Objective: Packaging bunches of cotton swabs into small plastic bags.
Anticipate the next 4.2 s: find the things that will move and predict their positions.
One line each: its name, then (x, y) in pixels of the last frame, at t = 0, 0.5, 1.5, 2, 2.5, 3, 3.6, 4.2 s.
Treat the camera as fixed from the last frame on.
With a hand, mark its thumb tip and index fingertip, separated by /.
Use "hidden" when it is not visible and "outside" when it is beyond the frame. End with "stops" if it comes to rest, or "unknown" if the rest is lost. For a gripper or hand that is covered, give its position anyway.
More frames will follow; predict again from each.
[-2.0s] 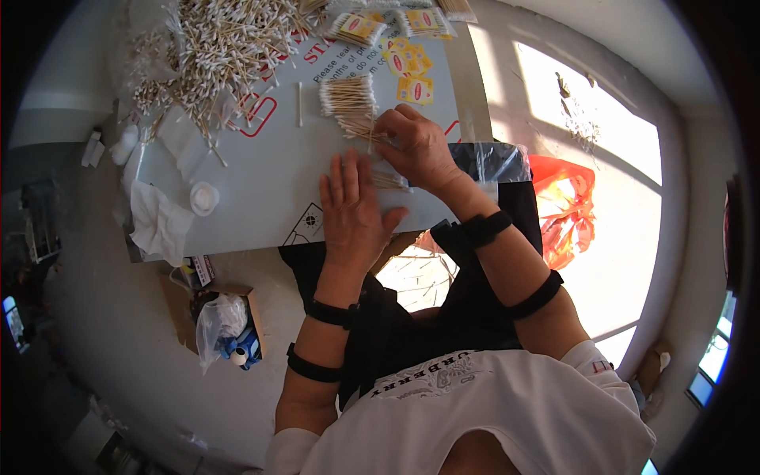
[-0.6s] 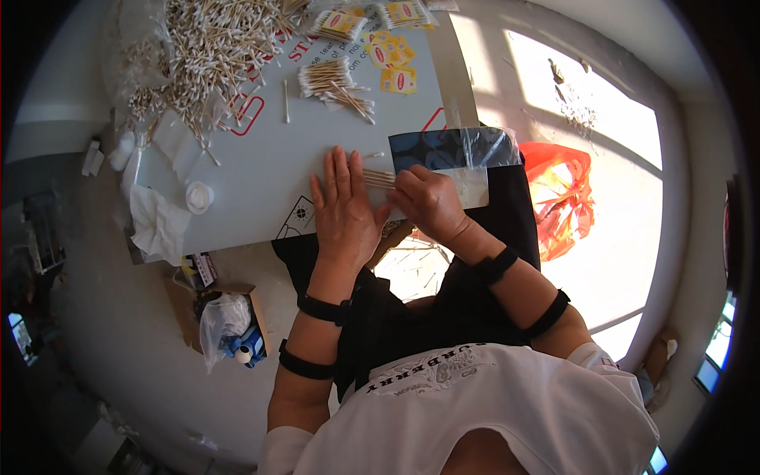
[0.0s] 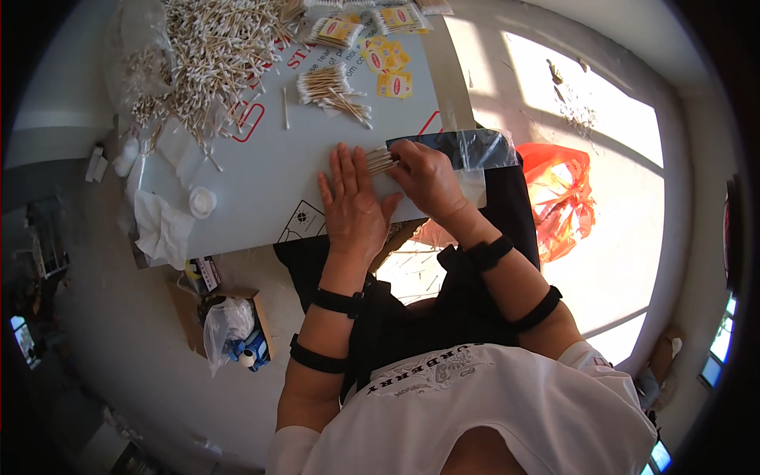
right hand: (392, 169)/(398, 159) (392, 173)/(397, 164) (373, 140)/(383, 130) (367, 125)/(376, 122) (377, 140)/(380, 135) (360, 118)/(366, 115) (367, 127)/(370, 123) (365, 131)/(370, 129)

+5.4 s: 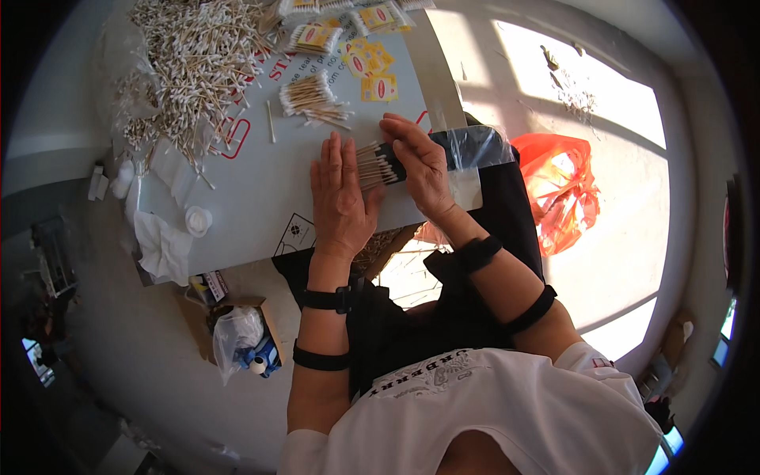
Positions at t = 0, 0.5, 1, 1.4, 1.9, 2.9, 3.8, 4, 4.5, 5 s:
right hand: (394, 140)/(384, 125) (393, 175)/(396, 173) (393, 175)/(391, 168) (391, 175)/(388, 166) (386, 162)/(385, 155) (348, 126)/(352, 121) (347, 125)/(346, 122) (354, 132)/(359, 130) (332, 122)/(332, 116) (389, 135)/(382, 127)

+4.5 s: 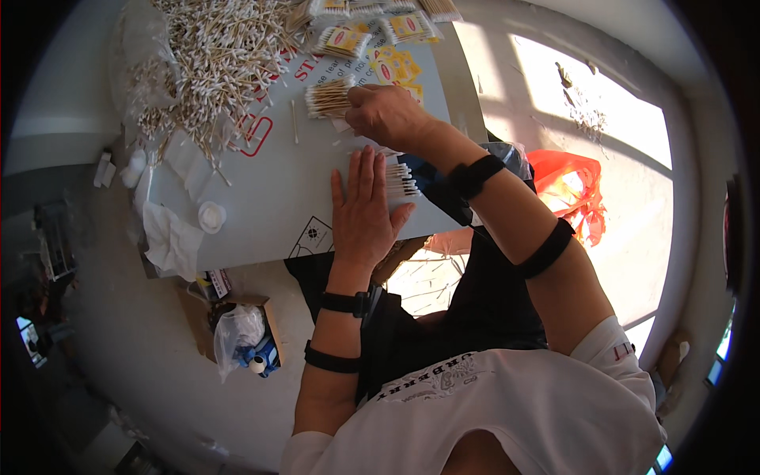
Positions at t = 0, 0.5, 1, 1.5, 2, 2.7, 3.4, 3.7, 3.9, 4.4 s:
bunch of cotton swabs: (392, 176) (389, 174) (392, 181) (393, 170) (390, 178) (420, 170) (415, 166) (420, 164) (423, 163) (448, 156)
small clear plastic bag: (507, 159) (507, 159) (507, 159) (507, 159) (507, 159) (507, 159) (507, 159) (512, 162) (503, 156) (490, 151)
right hand: (358, 127)/(359, 121) (415, 144)/(408, 136) (416, 173)/(411, 150) (425, 165)/(419, 144) (427, 156)/(418, 134) (439, 173)/(434, 144) (428, 181)/(418, 155) (456, 166)/(465, 153) (459, 162)/(471, 158) (466, 156)/(471, 161)

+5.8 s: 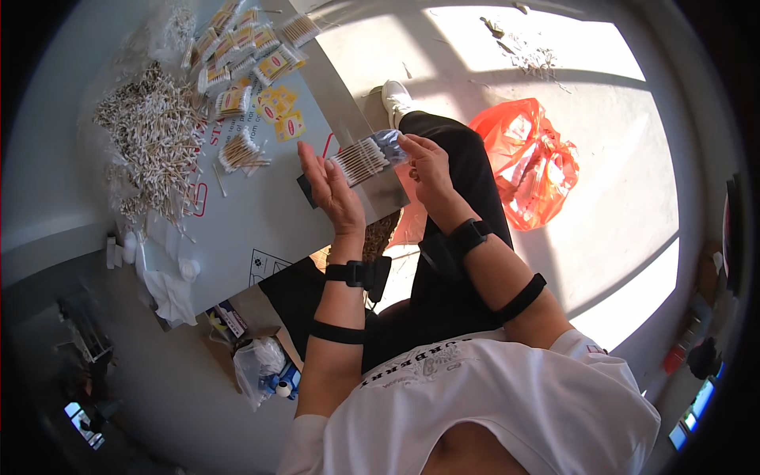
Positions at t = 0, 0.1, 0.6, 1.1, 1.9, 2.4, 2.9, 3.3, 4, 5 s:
bunch of cotton swabs: (360, 162) (357, 163) (364, 160) (363, 159) (363, 160) (370, 155) (370, 155) (368, 157) (379, 152) (371, 156)
right hand: (401, 133)/(400, 134) (400, 132)/(400, 135) (381, 147)/(385, 139) (391, 158)/(384, 117) (382, 179)/(361, 141) (405, 145)/(420, 129) (394, 162)/(398, 169) (400, 145)/(401, 159) (392, 137)/(393, 147) (388, 132)/(379, 142)

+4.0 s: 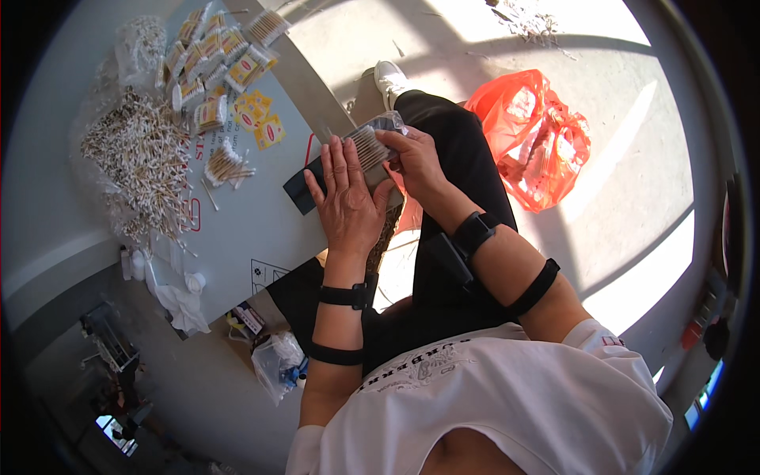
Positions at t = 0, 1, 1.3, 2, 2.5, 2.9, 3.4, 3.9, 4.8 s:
yellow paper label: (270, 133) (270, 133) (270, 133) (269, 136) (323, 166) (340, 167) (359, 154) stops
left hand: (385, 177)/(338, 140) (377, 178)/(321, 154) (330, 166)/(287, 145) (267, 144)/(255, 148) (315, 170)/(314, 179) (333, 173)/(331, 181) (343, 161)/(340, 169) (357, 175)/(316, 156) (383, 184)/(322, 161)

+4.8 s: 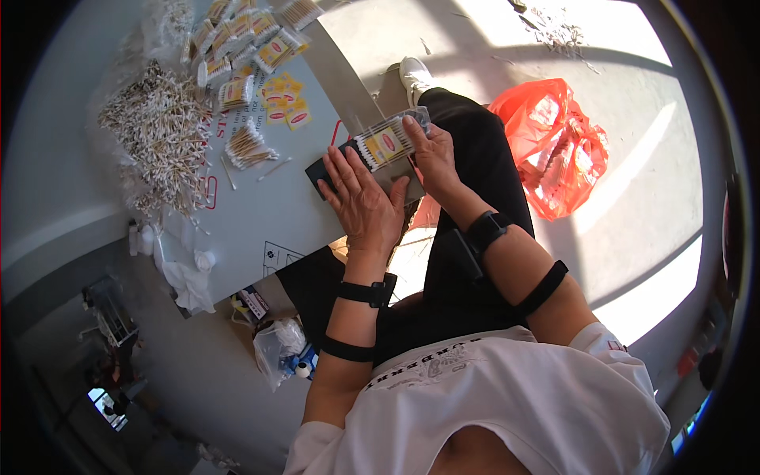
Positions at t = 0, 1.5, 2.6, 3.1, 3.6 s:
small bunch of cotton swabs: hidden hidden (272, 157) (301, 177) (308, 182)
white paper slip: hidden hidden hidden (282, 171) (289, 151)
right hand: (405, 117)/(394, 131) (407, 113)/(402, 124) (278, 153)/(276, 143) (303, 173)/(301, 163) (295, 142)/(289, 133)

